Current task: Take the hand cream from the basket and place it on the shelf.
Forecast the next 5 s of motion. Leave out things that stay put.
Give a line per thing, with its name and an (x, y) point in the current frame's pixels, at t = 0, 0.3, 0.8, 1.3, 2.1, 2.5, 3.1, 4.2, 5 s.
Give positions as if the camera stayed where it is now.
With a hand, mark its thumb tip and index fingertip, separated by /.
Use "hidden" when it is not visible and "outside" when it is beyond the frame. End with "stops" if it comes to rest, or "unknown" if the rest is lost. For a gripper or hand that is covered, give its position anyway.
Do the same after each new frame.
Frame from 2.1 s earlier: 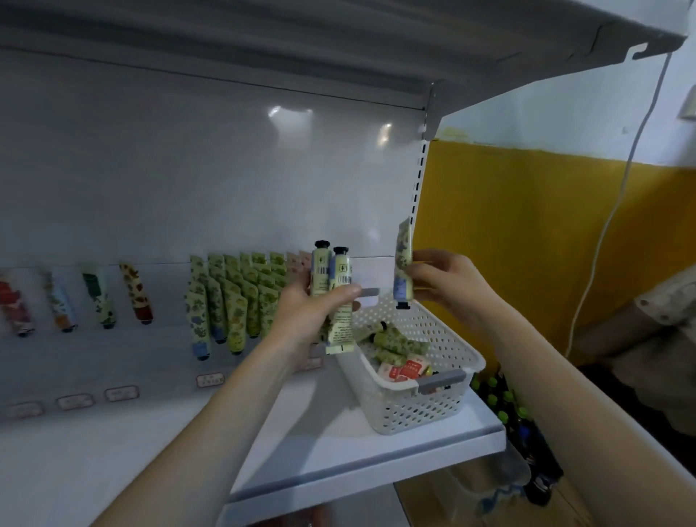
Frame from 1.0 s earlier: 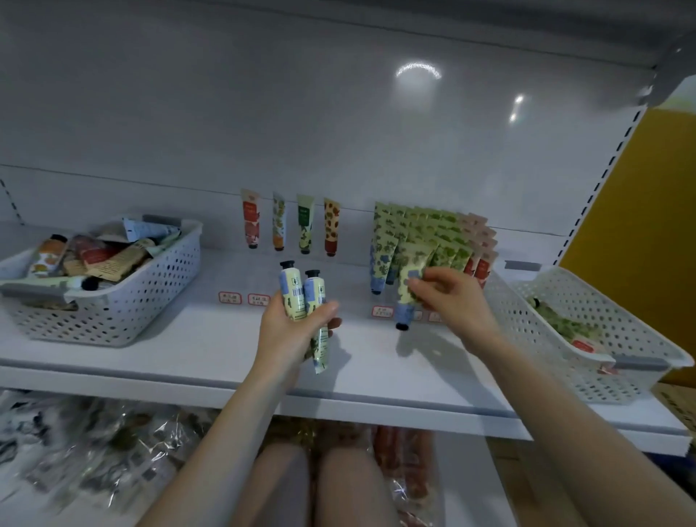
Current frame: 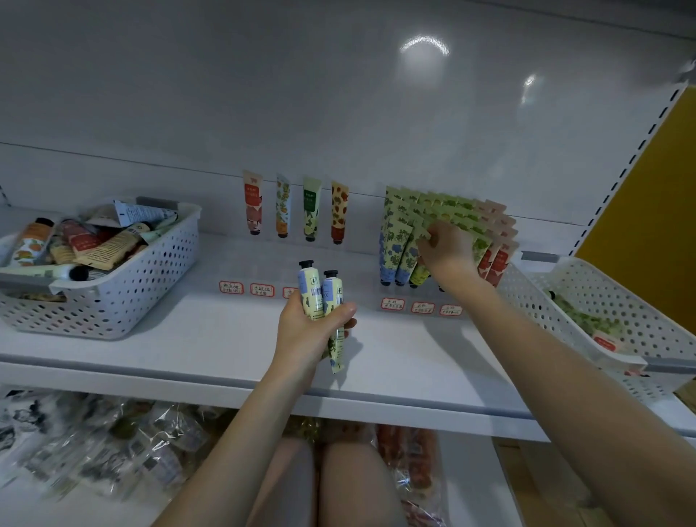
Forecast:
blue-flowered hand cream tube: (334, 318) (340, 319) (348, 315) (381, 319) (400, 336) (417, 266) (392, 263) stops
blue-flowered hand cream tube: (311, 296) (317, 295) (325, 294) (356, 288) (345, 287) (322, 287) (325, 310) (333, 310) (336, 306)
left hand: (352, 303)/(337, 291) (358, 302)/(343, 292) (358, 293)/(353, 288) (400, 300)/(385, 281) (377, 298)/(368, 286) (346, 279)/(343, 290) (315, 285)/(341, 295) (323, 284)/(345, 294) (328, 279)/(349, 290)
right hand: (428, 240)/(422, 245) (427, 231)/(423, 250) (427, 234)/(424, 248) (393, 263)/(391, 270) (405, 349)/(403, 340) (414, 280)/(422, 289) (397, 270)/(411, 277) stops

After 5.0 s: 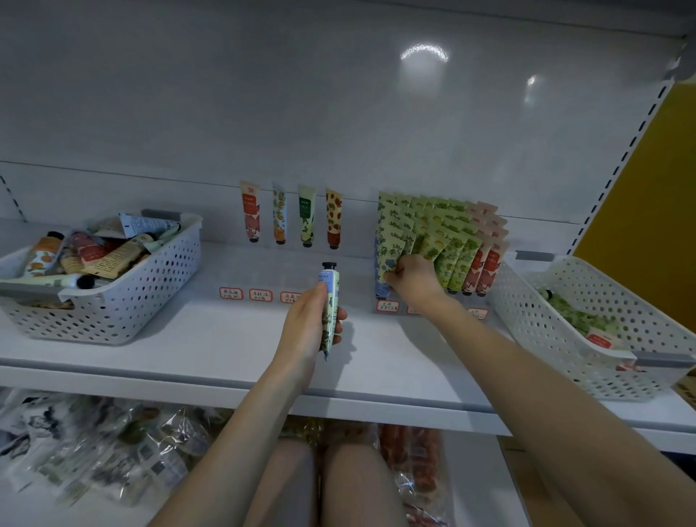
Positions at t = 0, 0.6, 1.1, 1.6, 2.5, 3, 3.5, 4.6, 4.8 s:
blue-flowered hand cream tube: (328, 308) (328, 306) (355, 288) (414, 287) (405, 267) stops
left hand: (319, 282)/(341, 292) (319, 281)/(340, 288) (349, 265)/(342, 260) (394, 296)/(378, 294) (384, 337)/(367, 341) stops
right hand: (392, 272)/(402, 279) (391, 274)/(401, 284) (377, 307)/(377, 301) (442, 283)/(437, 287) (410, 253)/(427, 265) (406, 258)/(422, 271) (405, 258)/(418, 270) (384, 221)/(390, 227) (390, 227)/(388, 232)

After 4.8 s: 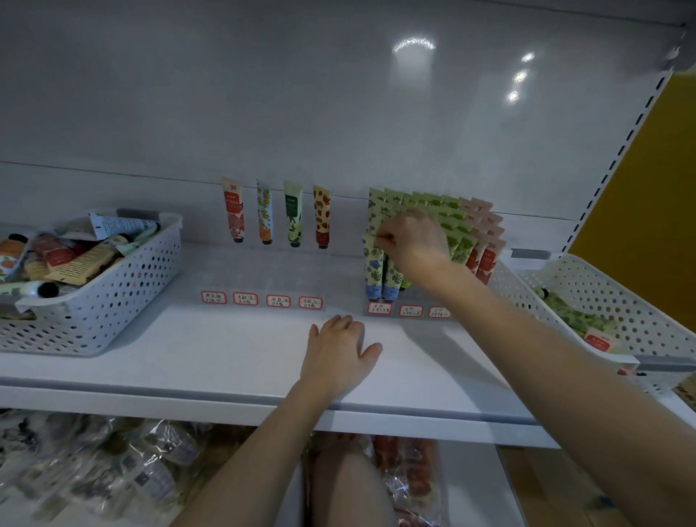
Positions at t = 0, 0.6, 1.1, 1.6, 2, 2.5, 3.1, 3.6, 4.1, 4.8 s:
lime green hand cream tube: hidden hidden hidden hidden (581, 317) (581, 317) (575, 294) (619, 251) (657, 250) (538, 292)
pink and red hand cream tube: (598, 341) (598, 341) (598, 341) (598, 341) (598, 341) (598, 341) (604, 350) (616, 341) (629, 332) (474, 297)
pink and red hand cream tube: hidden hidden hidden hidden (613, 348) hidden hidden hidden hidden (456, 241)
left hand: (376, 340)/(359, 347) (376, 340)/(362, 337) (378, 339)/(363, 334) (427, 330)/(415, 324) (613, 313)/(581, 313) (606, 352)/(578, 345) (594, 345)/(583, 342) (594, 355)/(598, 363) (617, 336)/(613, 336) (511, 248)/(491, 230)
right hand: (381, 226)/(379, 231) (393, 230)/(390, 237) (399, 223)/(399, 236) (537, 222)/(532, 222) (650, 289)/(651, 293) (574, 300)/(594, 305) (577, 290)/(591, 294) (628, 245)/(624, 248) (669, 240)/(663, 238) (546, 289)/(538, 277)

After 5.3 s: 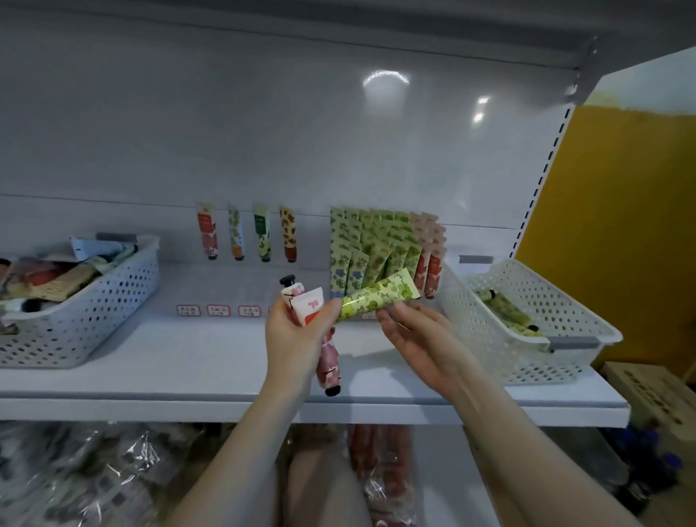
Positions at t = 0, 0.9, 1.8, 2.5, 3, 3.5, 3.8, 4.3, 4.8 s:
lime green hand cream tube: (376, 297) (410, 268) (393, 276) stops
pink and red hand cream tube: (320, 341) (308, 343) (307, 343) (312, 333) (323, 333) (326, 333) (326, 332) (331, 308) (357, 309)
pink and red hand cream tube: (294, 298) (287, 303) (288, 304) (290, 289) (301, 285) (306, 286) (305, 285) (300, 271) (316, 289)
left hand: (338, 296)/(317, 294) (328, 300)/(310, 302) (328, 304)/(309, 302) (333, 290)/(316, 294) (345, 287)/(328, 290) (348, 289)/(331, 292) (348, 287)/(330, 291) (331, 253)/(326, 264) (345, 275)/(329, 267)
right hand: (390, 306)/(388, 304) (423, 259)/(426, 276) (405, 272)/(411, 282) (413, 267)/(413, 261) (389, 274)/(402, 287) (403, 274)/(405, 283) (402, 271)/(409, 278) (353, 319)/(351, 328) (360, 348)/(365, 338)

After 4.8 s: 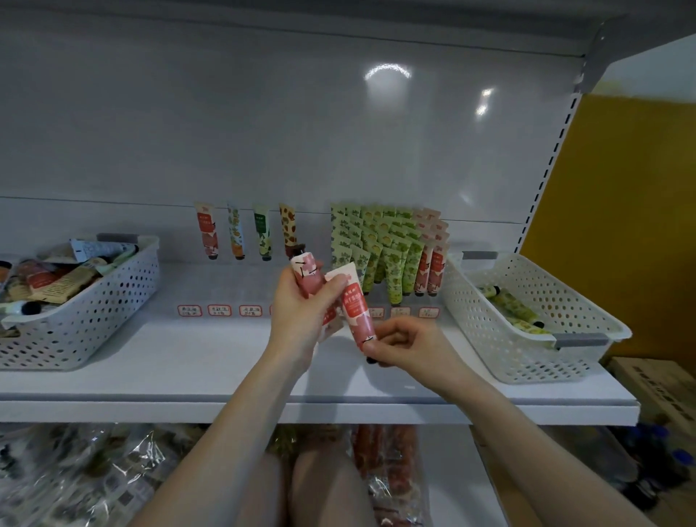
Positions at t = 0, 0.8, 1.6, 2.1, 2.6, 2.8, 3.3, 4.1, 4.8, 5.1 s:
pink and red hand cream tube: (355, 309) (436, 271) (426, 273) (428, 273) stops
pink and red hand cream tube: (314, 289) (335, 306) (335, 305) (343, 305) (389, 292) (412, 280) (449, 299) (447, 274) stops
left hand: (344, 274)/(327, 265) (351, 287)/(349, 287) (347, 282)/(348, 285) (346, 271)/(352, 285) (359, 266)/(355, 266) (379, 276)/(368, 275) (390, 332)/(380, 315) (388, 347)/(376, 350) stops
right hand: (360, 348)/(365, 338) (430, 279)/(435, 282) (429, 282)/(429, 286) (426, 282)/(432, 288) (406, 307)/(399, 317) (431, 290)/(431, 291) (444, 292)/(452, 296) (463, 270)/(462, 267) (452, 271)/(455, 270) (450, 271)/(452, 274)

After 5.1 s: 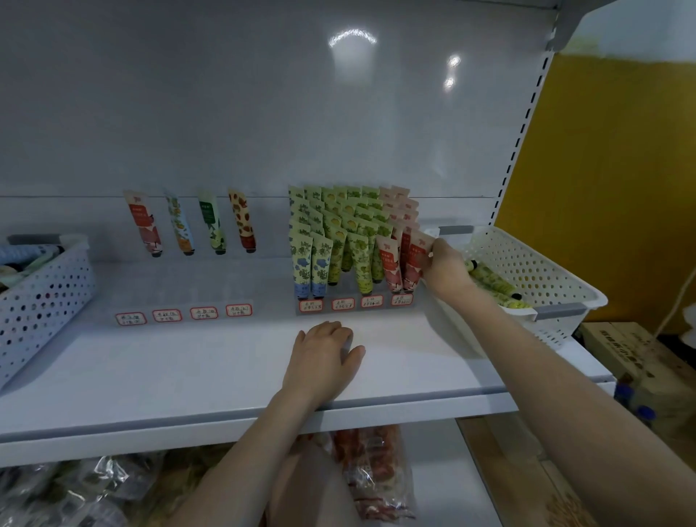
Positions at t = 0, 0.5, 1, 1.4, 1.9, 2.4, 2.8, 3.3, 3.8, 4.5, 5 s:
right hand: (422, 254)/(425, 257) (423, 251)/(423, 258) (430, 241)/(438, 236) (396, 236)/(401, 244) (412, 235)/(415, 242) (410, 233)/(414, 238) (415, 233)/(417, 237) (412, 234)/(414, 237) (422, 235)/(425, 250) (412, 232)/(416, 241) (422, 232)/(424, 243)

